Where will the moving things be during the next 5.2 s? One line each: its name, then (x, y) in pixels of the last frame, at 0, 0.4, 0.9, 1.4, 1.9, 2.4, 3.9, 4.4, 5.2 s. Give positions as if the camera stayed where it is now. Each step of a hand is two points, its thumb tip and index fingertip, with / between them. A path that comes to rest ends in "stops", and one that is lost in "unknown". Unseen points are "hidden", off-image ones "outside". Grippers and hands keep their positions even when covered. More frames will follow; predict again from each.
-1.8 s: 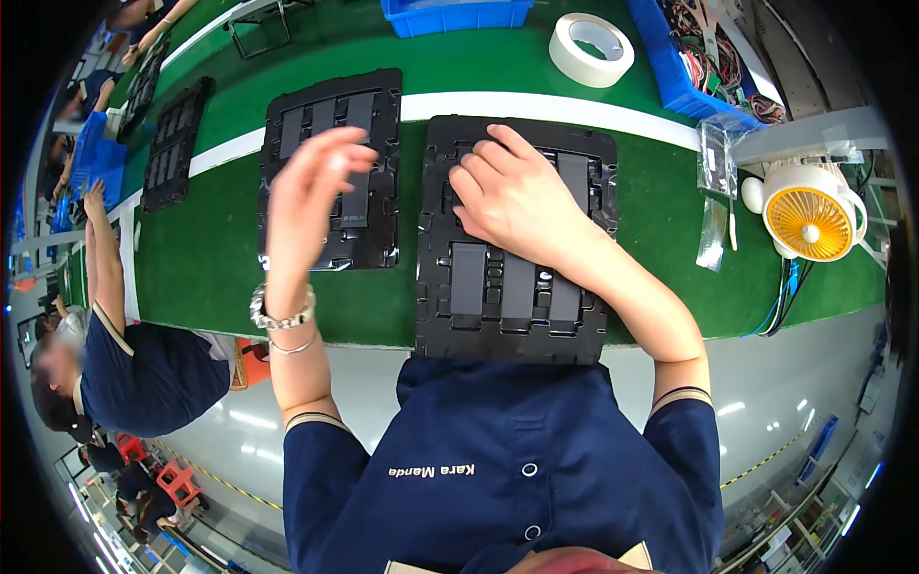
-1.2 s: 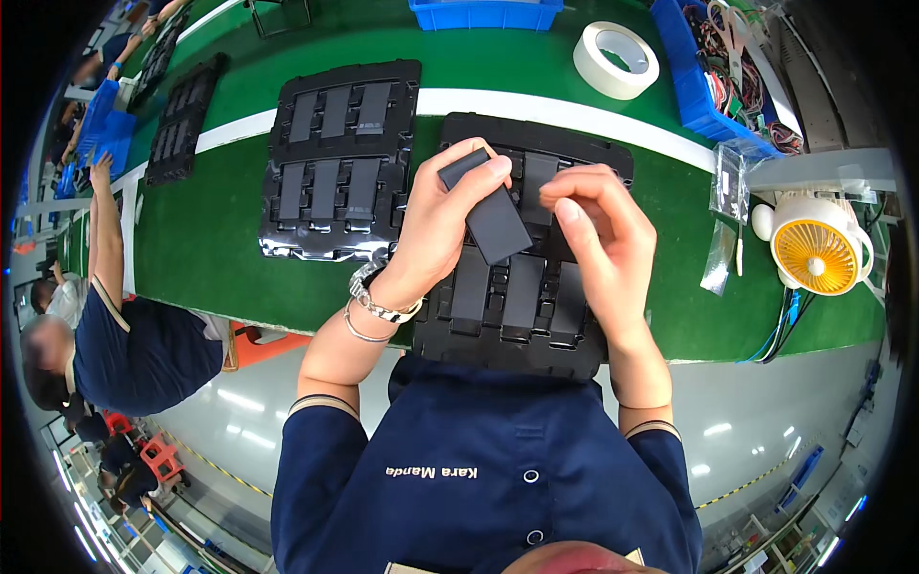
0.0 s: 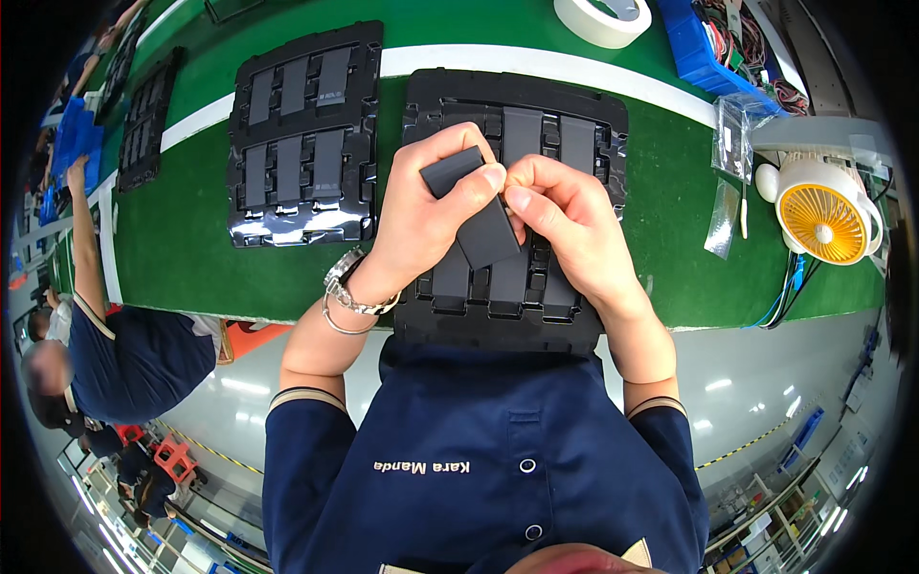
left hand: (501, 171)/(483, 187) (501, 159)/(490, 182) (514, 163)/(500, 195) (519, 164)/(500, 194) (499, 150)/(486, 175) (494, 157)/(483, 177) (501, 152)/(486, 183) (499, 155)/(485, 186) (506, 145)/(505, 180)
right hand: (506, 193)/(509, 211) (512, 190)/(507, 206) (515, 184)/(509, 214) (514, 188)/(513, 214) (510, 190)/(513, 204) (504, 197)/(509, 203) (511, 182)/(505, 195) (509, 186)/(507, 204) (517, 180)/(510, 173)

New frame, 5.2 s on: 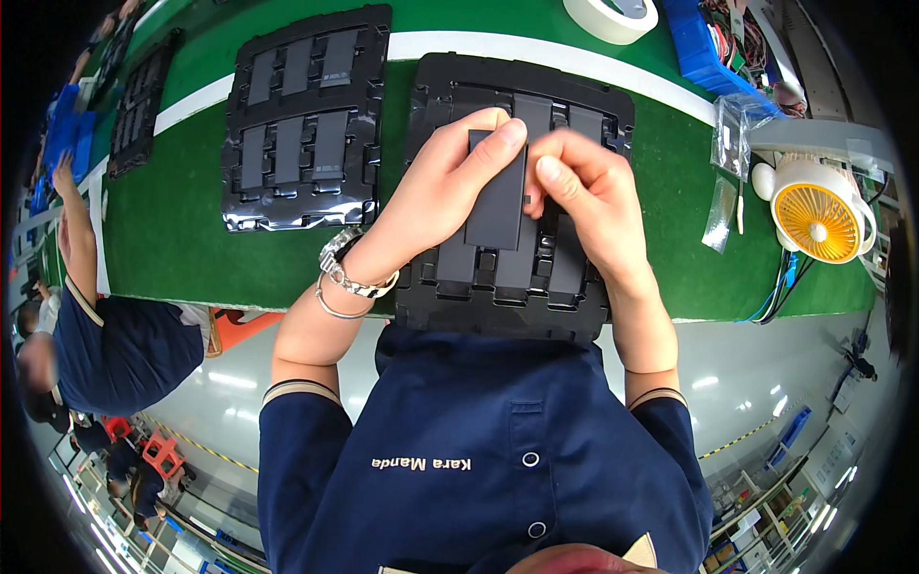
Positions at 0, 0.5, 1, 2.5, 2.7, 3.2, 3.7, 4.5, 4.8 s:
dark gray rectangular battery: (495, 189) (470, 123) (475, 102) stops
dark gray rectangular battery: (531, 122) (531, 122) (531, 122) (466, 166) (465, 165) (473, 171) (484, 173) (479, 164) (479, 166)
left hand: (521, 127)/(516, 164) (465, 123)/(452, 73) (469, 162)/(481, 98) (496, 134)/(486, 160) (497, 133)/(490, 157) (501, 142)/(482, 165) (500, 122)/(495, 160) (495, 113)/(478, 156) (498, 117)/(476, 159)
right hand: (530, 163)/(522, 157) (477, 100)/(468, 78) (534, 155)/(533, 121) (503, 158)/(505, 175) (509, 153)/(503, 171) (504, 172)/(513, 177) (514, 152)/(510, 175) stops

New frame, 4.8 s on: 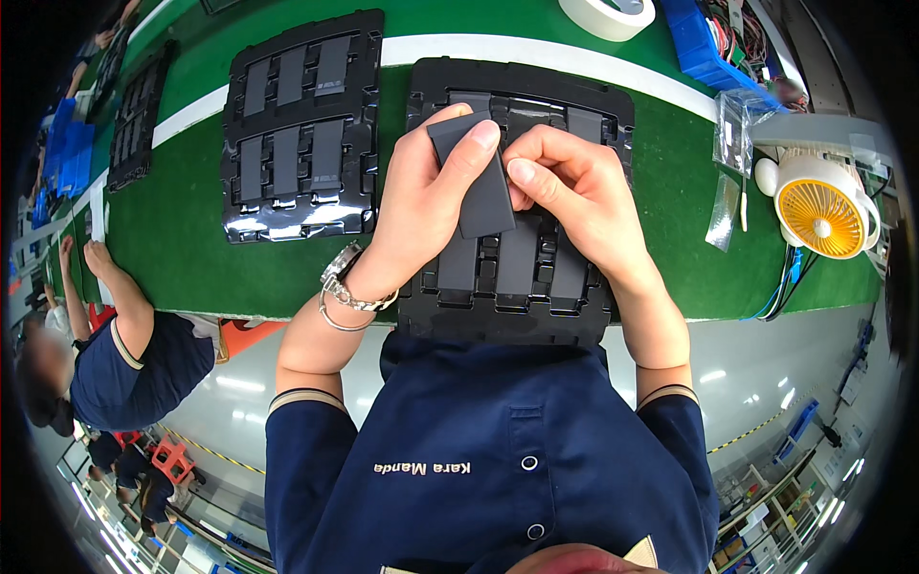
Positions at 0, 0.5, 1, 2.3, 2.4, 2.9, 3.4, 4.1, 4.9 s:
dark gray rectangular battery: (475, 177) (549, 128) (530, 123) stops
dark gray rectangular battery: (584, 131) (584, 131) (584, 131) (466, 181) (466, 181) (466, 182) (471, 183) (482, 195) (525, 167)
left hand: (493, 124)/(473, 167) (511, 140)/(488, 105) (524, 175)/(530, 139) (486, 133)/(478, 159) (487, 134)/(479, 160) (488, 134)/(479, 160) (497, 137)/(481, 160) (502, 139)/(488, 161) (489, 120)/(486, 126)
right hand: (510, 166)/(507, 181) (567, 111)/(555, 79) (586, 170)/(582, 117) (501, 165)/(504, 182) (501, 167)/(504, 184) (511, 157)/(509, 174) (502, 170)/(511, 185) (503, 172)/(512, 189) (533, 158)/(525, 114)

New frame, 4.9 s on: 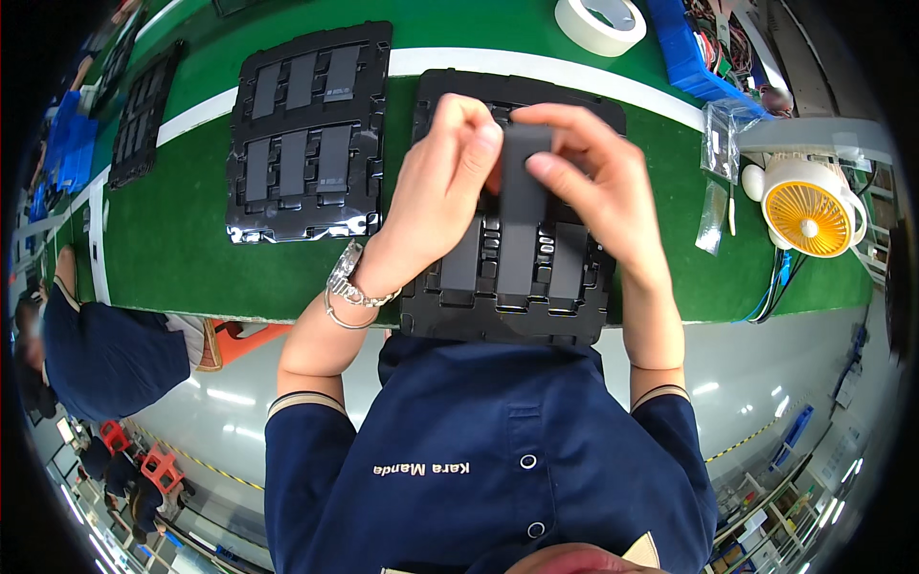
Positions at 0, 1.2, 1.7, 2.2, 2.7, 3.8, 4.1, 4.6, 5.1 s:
dark gray rectangular battery: (524, 172) (579, 149) stops
dark gray rectangular battery: (459, 260) (464, 259) (458, 163) (471, 182) (470, 187) (487, 212) (475, 216) (460, 239) (459, 245)
left hand: (492, 127)/(488, 134) (427, 94)/(467, 119) (462, 111)/(485, 139) (499, 145)/(492, 166) (499, 153)/(486, 174) (513, 148)/(505, 186) (487, 193)/(483, 186) (462, 229)/(456, 186) (465, 279)/(457, 214)
right hand: (531, 164)/(525, 123) (491, 232)/(490, 219) (501, 212)/(497, 182) (508, 168)/(507, 179) (502, 175)/(504, 187) (514, 187)/(516, 207) (623, 152)/(617, 151) (583, 176)/(589, 137) (523, 283)/(516, 237)

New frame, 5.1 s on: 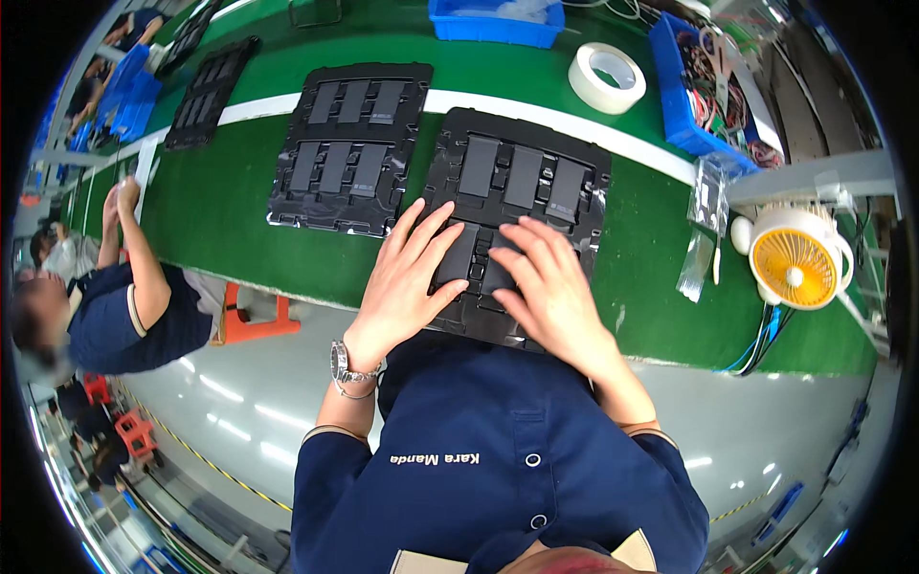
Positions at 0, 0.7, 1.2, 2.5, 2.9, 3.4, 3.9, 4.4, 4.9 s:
dark gray rectangular battery: (500, 270) hidden hidden hidden hidden hidden hidden (516, 257) (509, 252)
black plastic battery tray: (513, 222) (513, 222) (513, 222) (513, 222) (513, 222) (513, 222) (512, 216) (517, 197) (517, 197)
left hand: (458, 286)/(459, 229) (475, 276)/(469, 235) (468, 271)/(468, 236) (455, 241)/(460, 210) (445, 226)/(451, 193) (441, 221)/(451, 191) (449, 234)/(456, 201) (458, 245)/(462, 212) (444, 255)/(500, 267)
right hand: (506, 295)/(503, 252) (505, 289)/(494, 246) (499, 290)/(494, 251) (485, 266)/(489, 236) (470, 248)/(475, 220) (470, 251)/(479, 223) (514, 253)/(534, 254) (538, 238)/(543, 227) (531, 270)/(527, 256)

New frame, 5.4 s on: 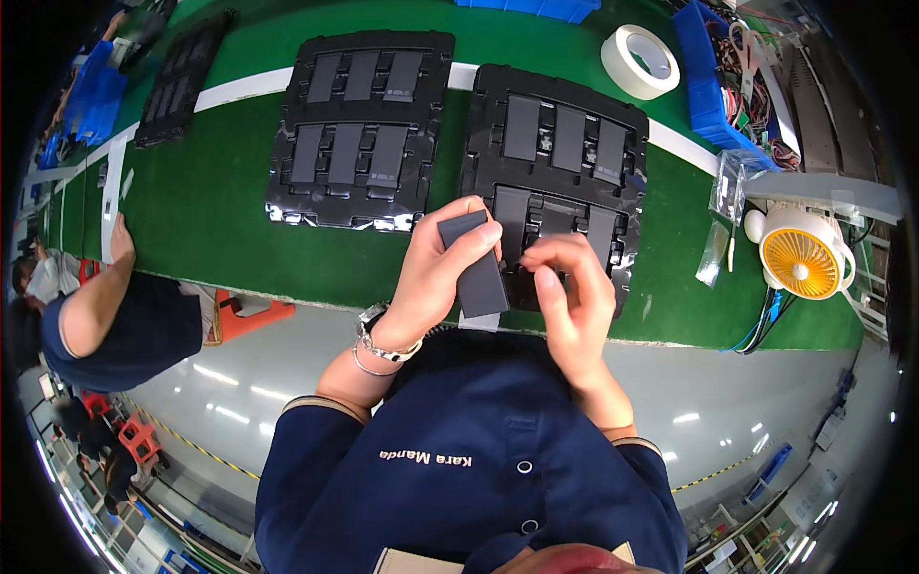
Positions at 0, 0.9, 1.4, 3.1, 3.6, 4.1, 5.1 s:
dark gray rectangular battery: (474, 265) (497, 257) (515, 272) (571, 227) stops
dark gray rectangular battery: (600, 234) (600, 234) (600, 234) (530, 263) (530, 267) (530, 271) (609, 264)
left hand: (496, 225)/(490, 246) (517, 233)/(506, 244) (539, 235)/(526, 253) (558, 232)/(539, 252) (556, 243)/(542, 255) (558, 245)/(542, 258) (556, 269)/(549, 231)
right hand: (539, 270)/(532, 256) (525, 251)/(525, 267) (533, 257)/(532, 279) (563, 259)/(554, 269) (563, 260)/(558, 271) (565, 262)/(557, 276) (626, 263)/(639, 248)

